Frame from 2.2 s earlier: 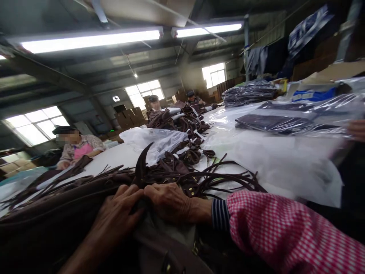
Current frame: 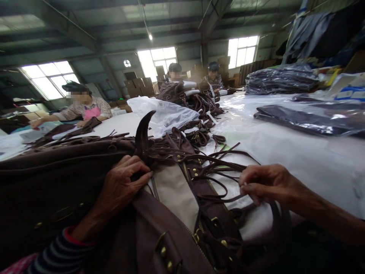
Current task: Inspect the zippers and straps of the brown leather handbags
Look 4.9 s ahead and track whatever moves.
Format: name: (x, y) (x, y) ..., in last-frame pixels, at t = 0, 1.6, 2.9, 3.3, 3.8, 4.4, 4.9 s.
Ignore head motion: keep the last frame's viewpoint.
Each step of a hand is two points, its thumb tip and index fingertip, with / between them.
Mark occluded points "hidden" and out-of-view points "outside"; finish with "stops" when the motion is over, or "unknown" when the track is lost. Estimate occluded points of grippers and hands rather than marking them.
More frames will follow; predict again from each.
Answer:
brown leather handbag with straps: (171, 225) (169, 185) (167, 224) (168, 222) (164, 222) stops
right hand: (244, 187)/(244, 189) (241, 171)/(238, 176) (171, 185)/(173, 190) (167, 182)/(167, 184) (161, 182)/(156, 172) (156, 179)/(157, 178) (154, 176)/(154, 178)

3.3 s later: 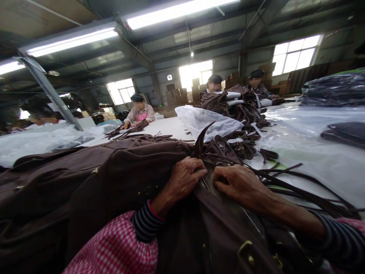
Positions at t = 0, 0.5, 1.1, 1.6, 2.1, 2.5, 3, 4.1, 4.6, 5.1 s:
brown leather handbag with straps: (222, 221) (219, 220) (216, 218) (214, 219) (221, 210) (220, 217) (221, 208) (217, 201) (219, 210) (228, 241)
small dark leather strap tab: (269, 155) (269, 155) (269, 155) (269, 155) (269, 155) (269, 155) (269, 155) (269, 150) (294, 130) (231, 186)
left hand: (205, 170)/(204, 175) (201, 174)/(207, 172) (195, 172)/(201, 172) (197, 170)/(195, 174) (214, 155)/(208, 162) (211, 161)/(208, 167) (214, 168)/(213, 170) (210, 172)/(208, 177) (208, 173)/(210, 176) (208, 173)/(212, 176)
right hand: (220, 183)/(219, 185) (213, 182)/(208, 171) (208, 178)/(207, 177) (205, 175)/(204, 176) (210, 173)/(211, 164) (212, 170)/(214, 170) (213, 164)/(214, 168) (264, 146)/(262, 144) (279, 122)/(282, 124) (231, 183)/(235, 183)

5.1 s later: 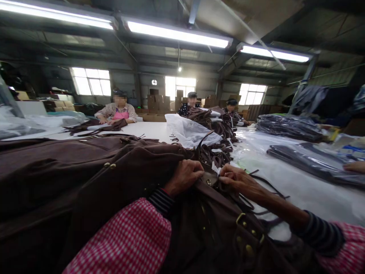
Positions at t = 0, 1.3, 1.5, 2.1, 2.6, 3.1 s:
brown leather handbag with straps: (217, 225) (216, 218) (217, 219) (217, 221) (216, 219) (210, 204)
small dark leather strap tab: (220, 181) (210, 174) (209, 174) (210, 171) (207, 171) (205, 169)
left hand: (201, 173)/(204, 175) (203, 175)/(204, 177) (202, 178)/(204, 180) (202, 179)/(203, 182) (199, 176)/(201, 182) (203, 171)/(197, 177)
right hand: (220, 180)/(222, 180) (211, 173)/(214, 175) (211, 174)/(213, 173) (212, 173)/(209, 160) (209, 174)/(205, 164) (208, 168)/(204, 166)

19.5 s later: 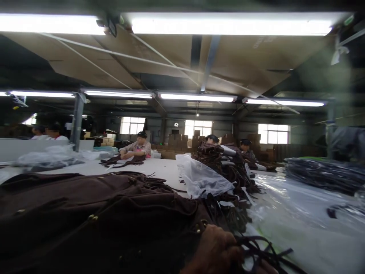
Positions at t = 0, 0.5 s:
brown leather handbag with straps: (220, 255) outside

